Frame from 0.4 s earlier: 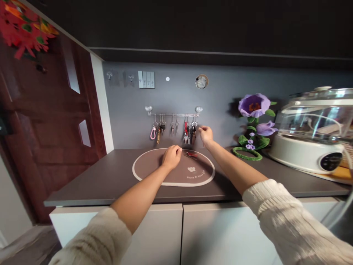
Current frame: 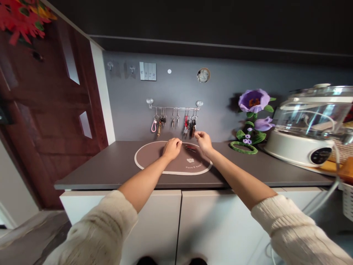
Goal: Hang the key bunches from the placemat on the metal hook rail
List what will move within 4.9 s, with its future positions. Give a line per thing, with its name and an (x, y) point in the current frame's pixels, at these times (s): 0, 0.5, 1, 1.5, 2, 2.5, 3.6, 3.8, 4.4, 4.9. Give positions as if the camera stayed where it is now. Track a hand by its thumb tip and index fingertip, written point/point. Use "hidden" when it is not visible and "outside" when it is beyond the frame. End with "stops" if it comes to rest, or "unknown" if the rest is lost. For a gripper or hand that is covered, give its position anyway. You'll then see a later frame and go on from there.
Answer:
small key bunch with red tag: (191, 149) (191, 149) (187, 147) (186, 147) (184, 146) (184, 148) (198, 129) (201, 124) (198, 121) (197, 123)
right hand: (195, 134)/(194, 134) (188, 146)/(187, 146) (188, 147)/(187, 147) (186, 144)/(185, 145) (184, 144)/(183, 145) (183, 143)/(184, 144) (198, 124)/(199, 128) (200, 120)/(202, 123) (199, 115)/(199, 117) (197, 119)/(198, 121)

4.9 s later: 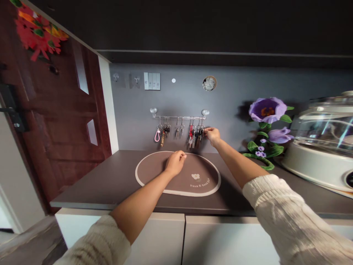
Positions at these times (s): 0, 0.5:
left hand: (185, 156)/(185, 158) (185, 157)/(178, 140)
right hand: (203, 129)/(204, 131) (193, 151)/(200, 138)

